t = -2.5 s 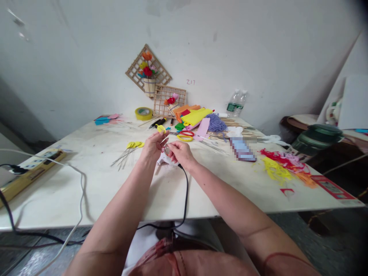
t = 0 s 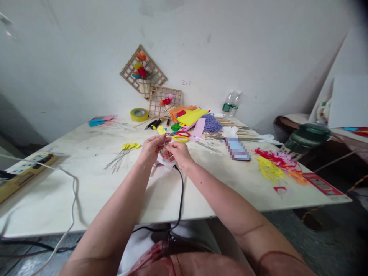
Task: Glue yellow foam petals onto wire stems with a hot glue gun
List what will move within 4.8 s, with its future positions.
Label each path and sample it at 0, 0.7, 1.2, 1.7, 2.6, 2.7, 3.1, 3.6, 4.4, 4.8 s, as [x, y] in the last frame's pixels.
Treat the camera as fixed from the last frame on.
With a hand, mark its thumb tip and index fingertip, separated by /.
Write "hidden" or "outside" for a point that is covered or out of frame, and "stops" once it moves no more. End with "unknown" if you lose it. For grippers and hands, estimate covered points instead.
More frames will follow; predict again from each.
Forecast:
yellow foam flower on wire stem: [162, 131] [163, 131] [163, 130] [164, 130] [174, 142] stops
left hand: [165, 136]/[165, 136] [166, 136]/[167, 136] [167, 135]/[169, 136] [168, 136]/[169, 138] [174, 149]/[172, 152] [174, 150]/[173, 153] [175, 150]/[173, 154] [175, 149]/[174, 151] stops
right hand: [164, 146]/[165, 149] [164, 146]/[164, 148] [165, 145]/[165, 149] [164, 146]/[163, 151] [179, 136]/[177, 140] [179, 137]/[177, 140] [179, 139]/[177, 140] [180, 138]/[178, 139] stops

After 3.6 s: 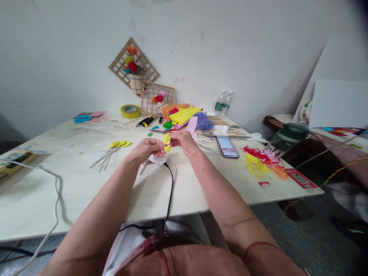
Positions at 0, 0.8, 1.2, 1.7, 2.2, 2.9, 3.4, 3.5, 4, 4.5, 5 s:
yellow foam flower on wire stem: [166, 140] [166, 139] [166, 139] [148, 127] [133, 121] [139, 127] [144, 129] stops
white hot glue gun: [158, 159] [158, 159] [158, 159] [158, 159] [149, 158] [165, 130] [164, 131] stops
left hand: [165, 147]/[164, 149] [166, 145]/[164, 148] [166, 145]/[164, 148] [151, 133]/[150, 132] [137, 125]/[137, 126] [143, 130]/[142, 131] [146, 133]/[146, 133] stops
right hand: [171, 135]/[169, 137] [170, 134]/[169, 135] [171, 133]/[168, 135] [166, 141]/[166, 144] [152, 163]/[155, 157] [162, 142]/[163, 140] [161, 144]/[158, 140] [160, 145]/[158, 141] [157, 138]/[160, 146] stops

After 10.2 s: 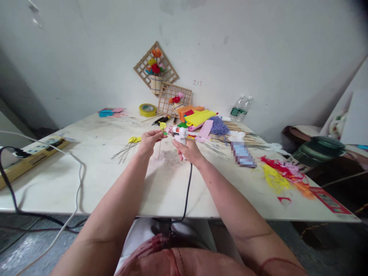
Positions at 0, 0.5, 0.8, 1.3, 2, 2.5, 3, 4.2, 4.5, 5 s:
yellow foam flower on wire stem: [163, 127] [164, 128] [164, 129] [165, 129] [162, 127] [133, 110] [158, 117] [171, 129] stops
white hot glue gun: [182, 134] [186, 133] [185, 133] [185, 133] [183, 133] [170, 148] [166, 159] stops
left hand: [164, 132]/[164, 132] [165, 132]/[165, 133] [167, 133]/[166, 133] [167, 133]/[166, 133] [164, 131]/[163, 132] [139, 114]/[138, 114] [163, 123]/[161, 122] [174, 134]/[173, 134] stops
right hand: [172, 141]/[176, 148] [176, 136]/[179, 146] [176, 136]/[179, 147] [175, 136]/[178, 146] [174, 138]/[177, 146] [167, 152]/[173, 150] [179, 142]/[179, 144] [185, 144]/[183, 145] stops

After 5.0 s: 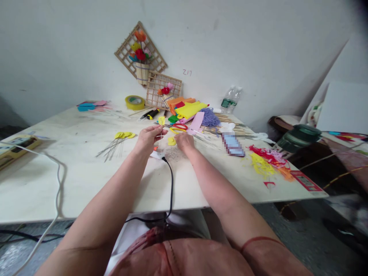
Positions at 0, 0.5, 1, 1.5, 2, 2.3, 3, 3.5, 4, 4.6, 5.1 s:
yellow foam flower on wire stem: [162, 122] [158, 120] [159, 122] [162, 123] [162, 122] [165, 124] [173, 129] stops
yellow foam petal: [171, 141] [169, 130] [164, 134] [168, 134] [170, 130] [175, 125] stops
left hand: [164, 127]/[163, 127] [161, 125]/[160, 125] [163, 126]/[162, 127] [165, 127]/[163, 128] [166, 128]/[164, 128] [168, 130]/[166, 130] [175, 134]/[173, 135] stops
right hand: [176, 138]/[175, 139] [172, 134]/[168, 130] [172, 132]/[172, 129] [170, 135]/[171, 130] [170, 132]/[170, 134] [178, 125]/[178, 127] [178, 123]/[178, 123] [177, 126]/[175, 124] [177, 126]/[175, 125] [175, 126]/[173, 128] [174, 127]/[173, 128]

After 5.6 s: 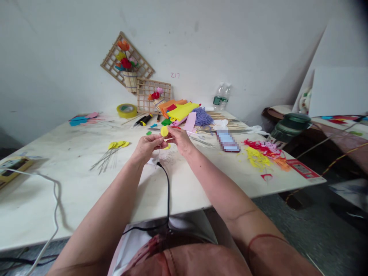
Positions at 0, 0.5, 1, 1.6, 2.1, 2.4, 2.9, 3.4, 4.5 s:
yellow foam flower on wire stem: [164, 133] [166, 131] [166, 133] [166, 133] [167, 135] [166, 135] [167, 135] [165, 132] [147, 127]
yellow foam petal: [164, 131] [167, 130] [166, 131] [166, 132] [167, 133] [167, 133] [168, 133] [165, 130] [146, 125]
left hand: [165, 138]/[165, 140] [167, 141]/[168, 141] [167, 141]/[167, 142] [168, 142]/[167, 142] [168, 143]/[168, 143] [169, 143]/[168, 143] [168, 143]/[168, 143] [166, 141]/[166, 141] [154, 131]/[154, 132]
right hand: [167, 127]/[164, 131] [163, 132]/[164, 135] [164, 130]/[163, 134] [166, 130]/[167, 132] [166, 130]/[167, 133] [166, 130]/[167, 133] [168, 127]/[168, 131] [165, 129]/[166, 133] [157, 140]/[157, 144]

